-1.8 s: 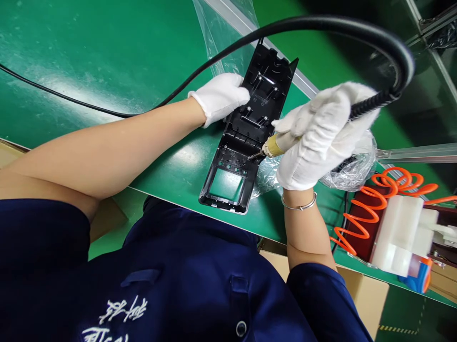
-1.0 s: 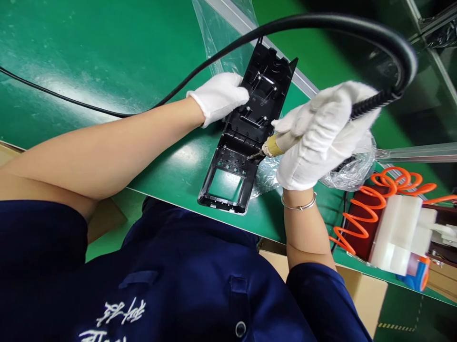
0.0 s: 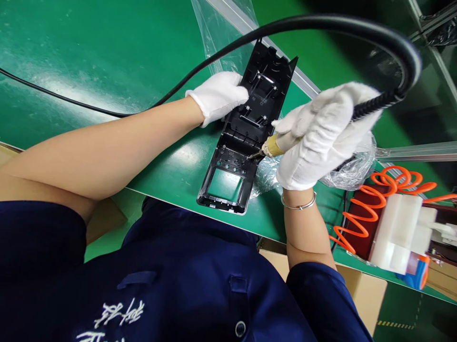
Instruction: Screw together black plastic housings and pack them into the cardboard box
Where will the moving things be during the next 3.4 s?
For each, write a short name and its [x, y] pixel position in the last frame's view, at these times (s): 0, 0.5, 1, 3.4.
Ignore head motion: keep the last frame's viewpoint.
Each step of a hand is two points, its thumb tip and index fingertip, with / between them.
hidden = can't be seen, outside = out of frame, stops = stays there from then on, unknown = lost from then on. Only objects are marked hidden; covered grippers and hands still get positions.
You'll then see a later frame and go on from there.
long black plastic housing: [248, 127] [249, 127] [249, 126] [263, 127]
corded soldering iron with yellow handle: [289, 140] [290, 139] [290, 139] [298, 141]
left hand: [243, 98]/[245, 103] [242, 100]/[244, 103] [244, 99]/[243, 103] [249, 107]/[259, 104]
right hand: [342, 93]/[310, 85] [335, 91]/[306, 81] [346, 93]/[325, 90] [371, 94]/[326, 82]

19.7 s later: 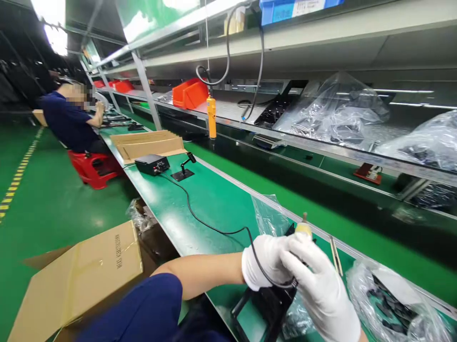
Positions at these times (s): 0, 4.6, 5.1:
long black plastic housing: [271, 299] [311, 263] [322, 269]
right hand: [295, 255]/[280, 258] [357, 287]/[350, 269] outside/[433, 328]

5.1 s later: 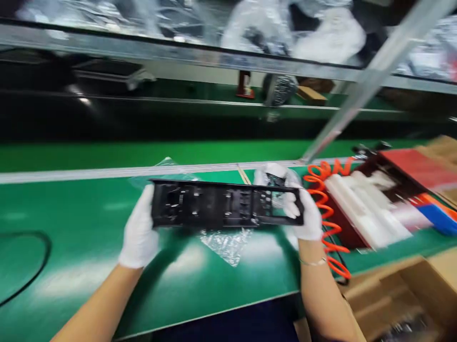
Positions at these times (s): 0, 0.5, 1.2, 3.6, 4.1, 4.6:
long black plastic housing: [227, 204] [236, 209] [232, 207] [215, 209] [170, 210] [151, 213]
right hand: [297, 188]/[289, 184] [302, 191]/[295, 185] [297, 190]/[293, 188] [294, 191]/[285, 187] [239, 234]/[230, 231] [243, 210]/[242, 202]

